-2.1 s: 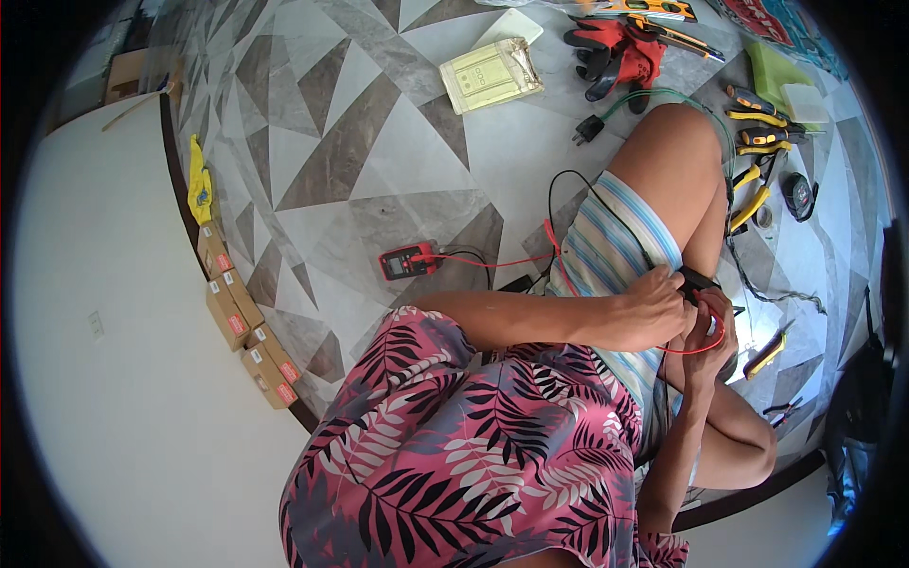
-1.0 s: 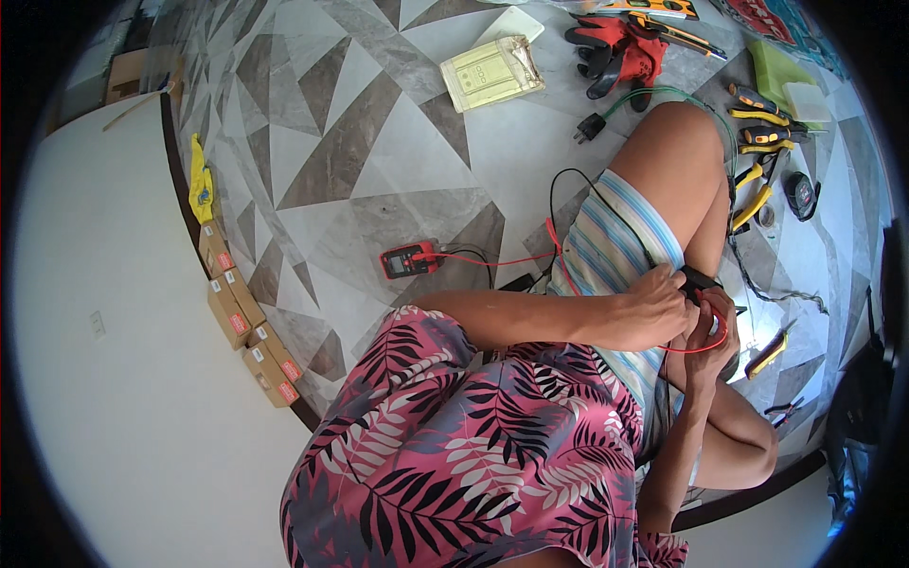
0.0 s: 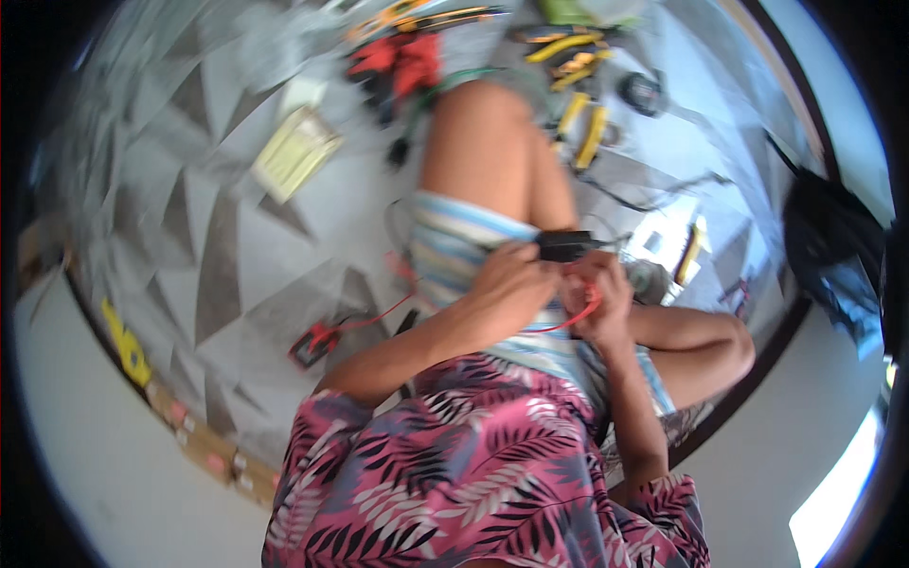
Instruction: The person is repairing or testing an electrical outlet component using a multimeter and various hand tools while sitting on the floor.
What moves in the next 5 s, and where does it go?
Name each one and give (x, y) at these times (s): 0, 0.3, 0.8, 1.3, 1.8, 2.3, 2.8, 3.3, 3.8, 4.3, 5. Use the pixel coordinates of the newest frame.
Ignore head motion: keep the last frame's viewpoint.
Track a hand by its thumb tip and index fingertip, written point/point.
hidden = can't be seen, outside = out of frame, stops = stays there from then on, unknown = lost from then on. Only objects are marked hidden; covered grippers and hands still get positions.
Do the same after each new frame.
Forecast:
red multimeter probe: (589, 290) (546, 286) (508, 284) (502, 283) (499, 280) (497, 250) (531, 279) (566, 309) (596, 286) (586, 282) (595, 260)
black multimeter probe: (528, 258) (523, 261) (469, 234) (458, 227) (448, 223) (434, 193) (477, 214) (523, 237) (534, 260) (534, 254) (545, 248)
left hand: (534, 288)/(551, 279) (527, 268)/(536, 259) (482, 239)/(492, 229) (474, 235)/(483, 223) (464, 234)/(468, 220) (449, 199)/(449, 193) unknown
right hand: (571, 282)/(576, 272) (558, 290)/(564, 273) (519, 293)/(522, 282) (512, 296)/(516, 275) (518, 295)/(519, 279) (500, 278)/(506, 266) (477, 276)/(480, 267) (574, 310)/(580, 284) (587, 295)/(604, 275) (570, 275)/(579, 259) (584, 262)/(586, 244)

